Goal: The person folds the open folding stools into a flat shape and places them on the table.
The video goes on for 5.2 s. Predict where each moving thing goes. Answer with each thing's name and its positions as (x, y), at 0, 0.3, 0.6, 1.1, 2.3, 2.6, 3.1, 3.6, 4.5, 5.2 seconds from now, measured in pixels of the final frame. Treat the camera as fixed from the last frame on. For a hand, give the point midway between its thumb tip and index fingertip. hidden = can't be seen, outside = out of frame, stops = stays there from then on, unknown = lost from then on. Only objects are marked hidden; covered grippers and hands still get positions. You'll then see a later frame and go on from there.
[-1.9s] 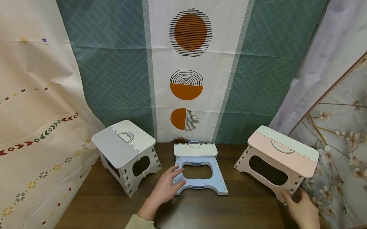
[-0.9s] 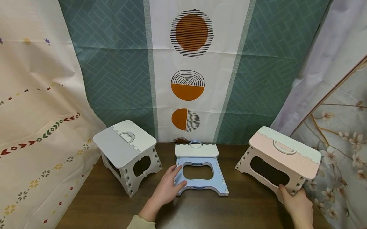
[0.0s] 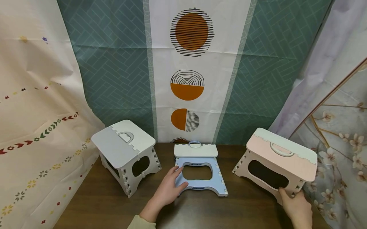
pink and white folding stool: (276, 162) (274, 163) (272, 164) (271, 165) stops
left hand: (184, 176) (188, 177) (195, 179) (209, 180) (234, 180) (239, 183) (240, 186) (241, 187) stops
right hand: (291, 190) (290, 192) (289, 191) (287, 190) (281, 193) stops

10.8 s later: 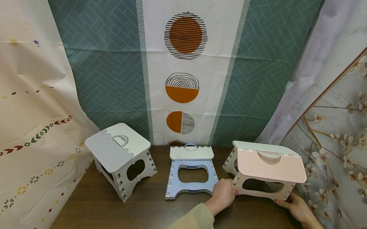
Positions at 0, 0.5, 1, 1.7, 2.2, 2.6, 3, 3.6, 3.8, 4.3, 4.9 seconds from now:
pink and white folding stool: (265, 169) (265, 168) (265, 169) (265, 169) (266, 170) (266, 170) (266, 170) (266, 171) (266, 172) (268, 173) (271, 174)

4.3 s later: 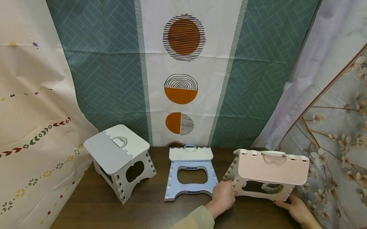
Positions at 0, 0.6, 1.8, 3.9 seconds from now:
pink and white folding stool: (267, 173) (270, 175) (268, 174) (255, 170)
left hand: (233, 193) (235, 194) (233, 186) (238, 187)
right hand: (273, 198) (273, 199) (278, 192) unknown

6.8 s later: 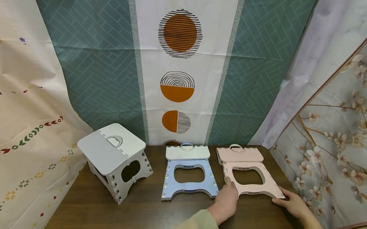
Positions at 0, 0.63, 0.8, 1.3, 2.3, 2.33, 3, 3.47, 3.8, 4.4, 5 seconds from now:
left hand: (231, 191) (231, 190) (231, 190) (232, 191) (237, 191) (236, 191) (201, 191) (177, 192) (156, 188) (101, 174) (73, 167)

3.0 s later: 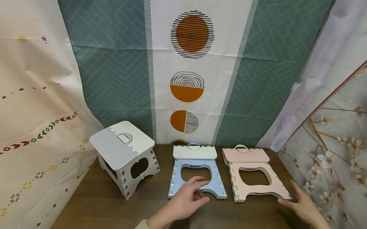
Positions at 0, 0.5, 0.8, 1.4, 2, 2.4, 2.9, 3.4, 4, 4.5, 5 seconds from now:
left hand: (209, 191) (185, 190) (165, 185) (113, 169) (86, 162) (88, 161) (96, 157) (100, 156) (98, 159) (95, 163) (93, 169)
right hand: (285, 189) (274, 179) (265, 179) (256, 178) (256, 180) (254, 181) (253, 183) (254, 184) (252, 183) (245, 182) (232, 181)

